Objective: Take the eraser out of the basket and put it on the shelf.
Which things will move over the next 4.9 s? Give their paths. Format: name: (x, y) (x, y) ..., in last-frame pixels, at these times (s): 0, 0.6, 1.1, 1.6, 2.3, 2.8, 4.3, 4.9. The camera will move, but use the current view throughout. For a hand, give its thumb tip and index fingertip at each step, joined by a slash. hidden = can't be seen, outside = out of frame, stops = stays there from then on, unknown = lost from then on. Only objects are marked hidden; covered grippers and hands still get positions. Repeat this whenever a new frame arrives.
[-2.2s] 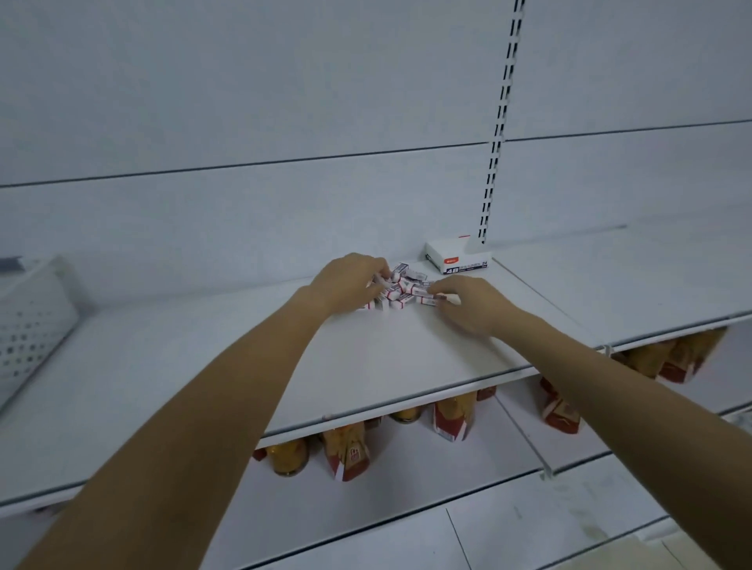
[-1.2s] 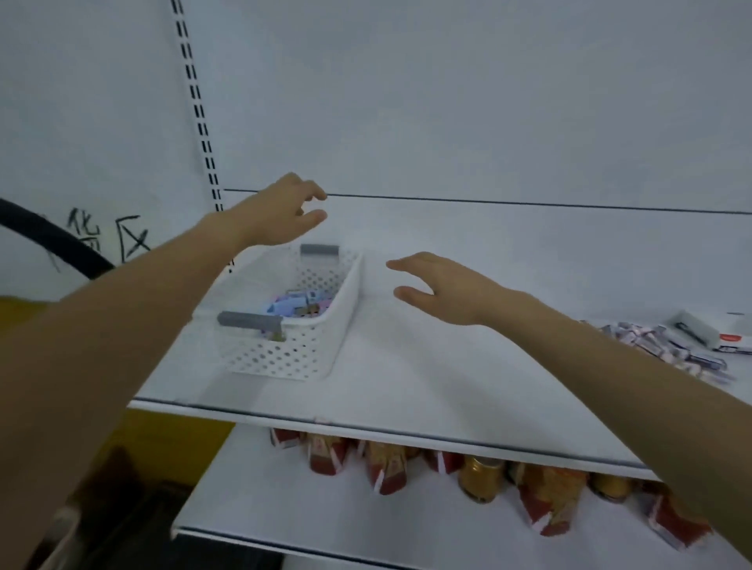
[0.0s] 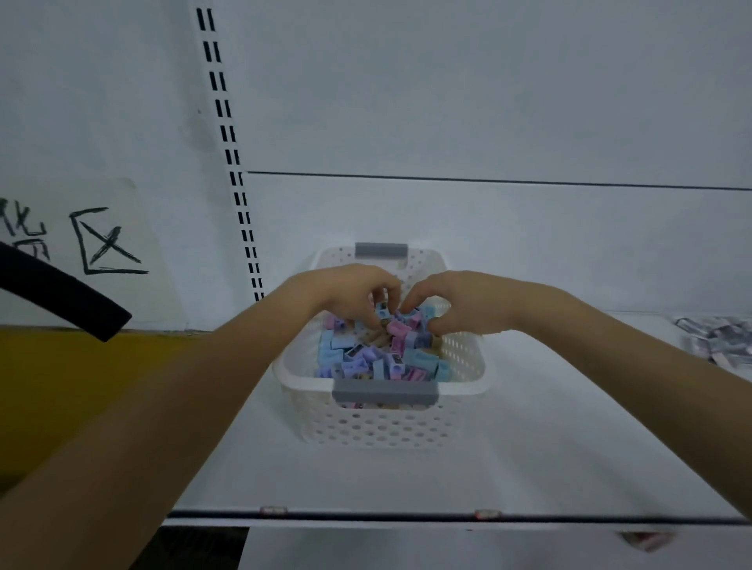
bunch of light blue sharpeners: (382, 310) (351, 256) (355, 267) (355, 268) (356, 269) (351, 228) outside outside
bunch of mostly pink sharpeners: (401, 330) (394, 332) (381, 336) (378, 336) (378, 336) (392, 274) outside outside
left hand: (385, 326)/(396, 309) (356, 272)/(369, 257) (364, 277)/(371, 264) (363, 279)/(371, 266) (362, 280)/(371, 265) (361, 239)/(365, 224) outside outside
right hand: (419, 324)/(393, 308) (402, 359)/(365, 335) (381, 345)/(360, 339) (385, 354)/(355, 335) (385, 352)/(372, 336) (393, 295)/(386, 275) outside outside

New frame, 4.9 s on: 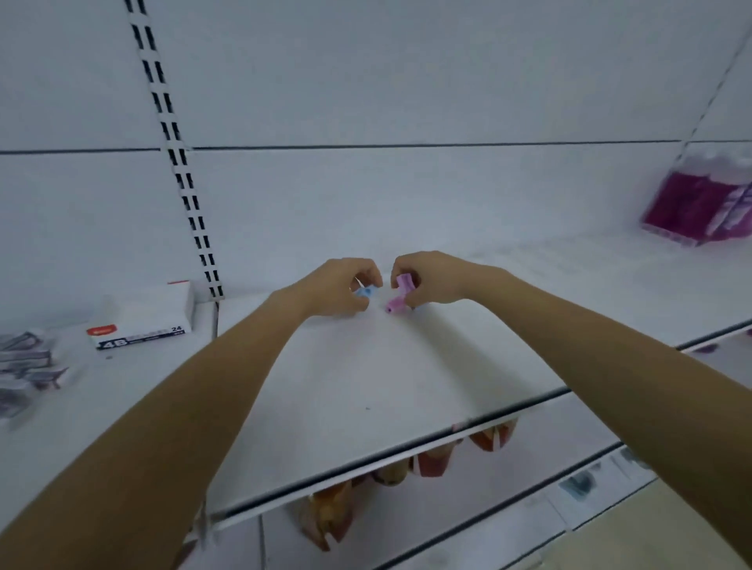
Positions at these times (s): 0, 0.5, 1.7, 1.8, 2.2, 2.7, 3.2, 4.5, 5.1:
bunch of light blue sharpeners: (364, 290) (377, 314) stops
left hand: (366, 300)/(380, 287) (354, 289)/(368, 280) unknown
right hand: (397, 304)/(395, 289) (430, 276)/(409, 278) unknown

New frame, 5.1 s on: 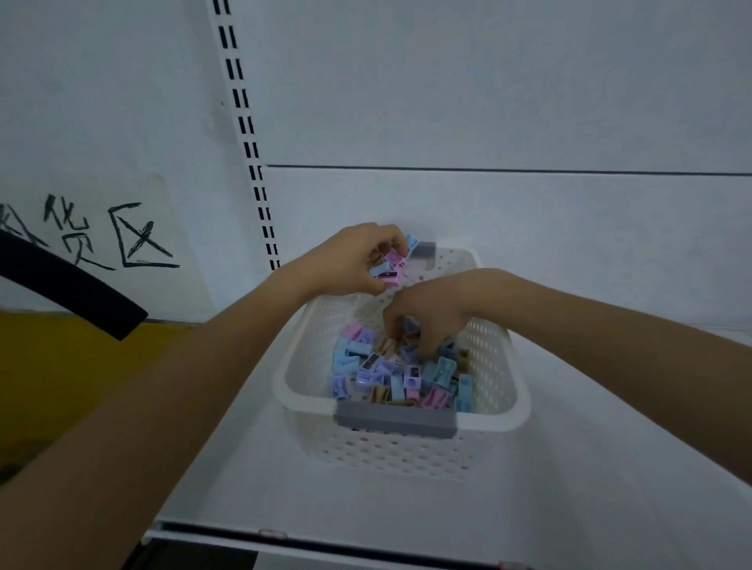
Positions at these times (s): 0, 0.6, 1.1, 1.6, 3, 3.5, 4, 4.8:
bunch of pink and blue sharpeners: (391, 266) (389, 260) (412, 223) outside outside outside outside hidden
bunch of lilac, blue and brown sharpeners: (410, 334) (399, 330) (451, 278) outside outside outside outside hidden
left hand: (390, 287)/(406, 258) (390, 283)/(402, 251) (417, 255)/(425, 219) outside outside outside outside outside
right hand: (410, 358)/(388, 339) (402, 353)/(379, 332) (445, 301)/(424, 267) outside outside outside outside outside

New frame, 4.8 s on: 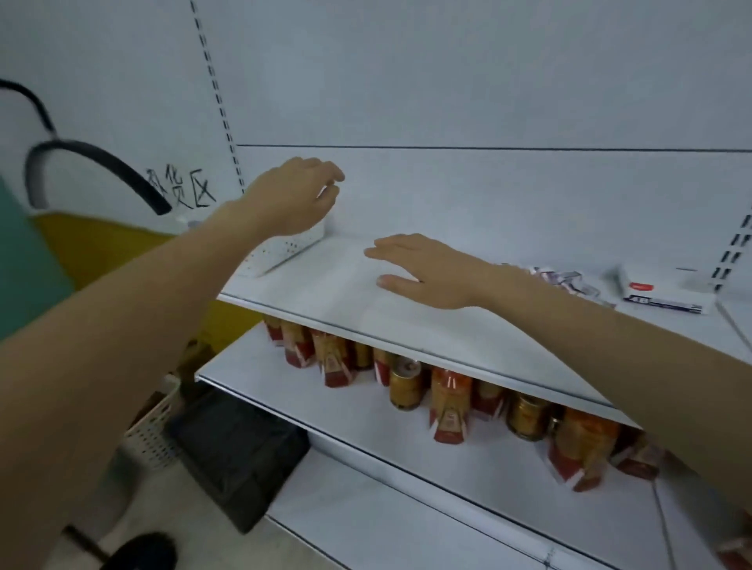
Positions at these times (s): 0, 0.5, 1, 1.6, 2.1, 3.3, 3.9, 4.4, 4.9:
bunch of purple, pink and blue sharpeners: hidden hidden (254, 236) (273, 236) (278, 237) (276, 202) stops
bunch of teal and lilac sharpeners: hidden hidden hidden (289, 249) (289, 249) (280, 246) (271, 242) (284, 244) (286, 243)
left hand: (334, 183)/(339, 172) (234, 187)/(244, 182) (250, 232)/(276, 217) (267, 246)/(290, 243) (267, 246)/(293, 243) (276, 213)/(291, 201) stops
right hand: (377, 275)/(363, 245) (283, 211)/(280, 198) (283, 209)/(281, 193) (293, 205)/(285, 202) (296, 206)/(290, 207) (264, 251)/(261, 243) (252, 249)/(253, 242) (270, 247)/(271, 240) (270, 252)/(275, 242)

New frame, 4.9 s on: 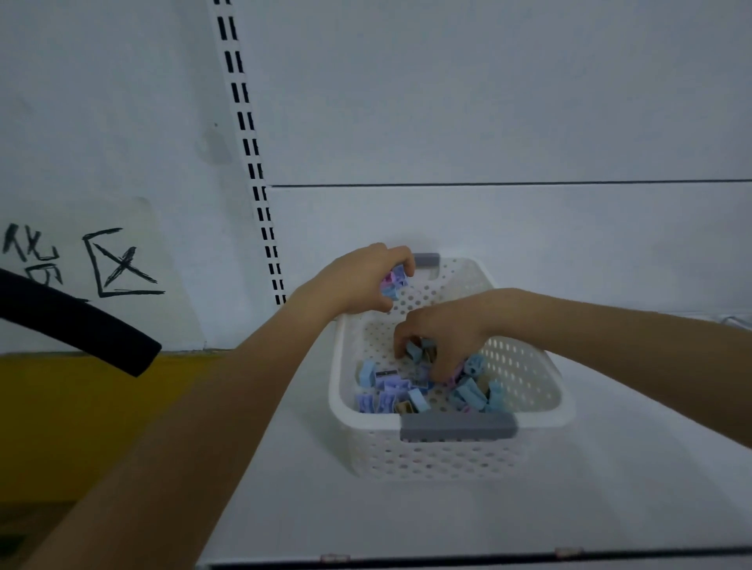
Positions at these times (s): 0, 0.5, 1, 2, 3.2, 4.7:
bunch of purple, pink and blue sharpeners: (394, 281) (385, 259) (602, 198) outside outside hidden
bunch of teal and lilac sharpeners: (421, 351) (420, 328) (687, 273) outside outside hidden
left hand: (391, 303)/(408, 275) (392, 282)/(398, 252) (594, 231)/(621, 192) outside outside (594, 362)/(545, 302)
right hand: (426, 382)/(396, 353) (418, 353)/(391, 325) (689, 304)/(659, 268) outside outside (692, 404)/(617, 342)

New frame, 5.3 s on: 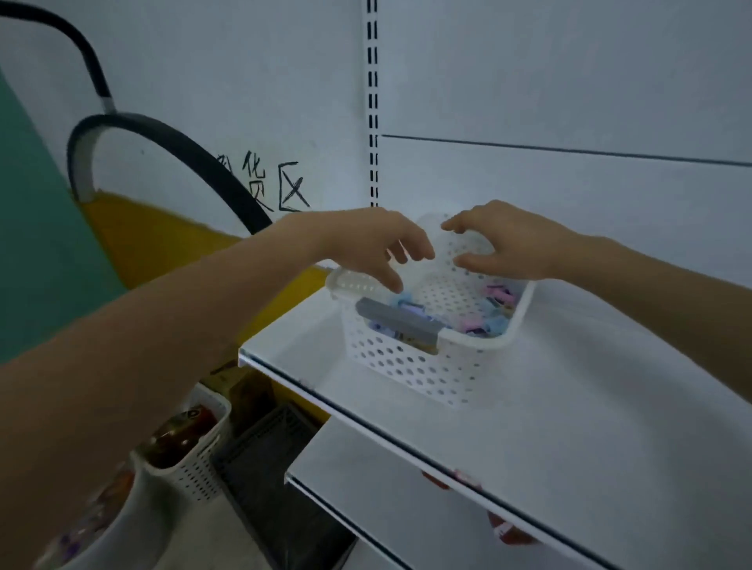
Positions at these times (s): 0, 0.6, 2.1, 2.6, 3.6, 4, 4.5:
bunch of lilac and blue sharpeners: (411, 310) (416, 323) (434, 306) (431, 241) (440, 200) (549, 199) outside
bunch of pink and teal sharpeners: (485, 324) (485, 324) (485, 324) (477, 321) (473, 265) (661, 236) hidden
left hand: (401, 289)/(433, 256) (402, 321)/(435, 306) (421, 320)/(450, 313) (432, 261)/(461, 248) (444, 226)/(469, 207) (552, 229)/(590, 204) outside
right hand: (450, 255)/(440, 220) (480, 248)/(468, 240) (473, 255)/(464, 252) (466, 304)/(456, 277) (466, 279)/(454, 254) (651, 261)/(634, 222) unknown

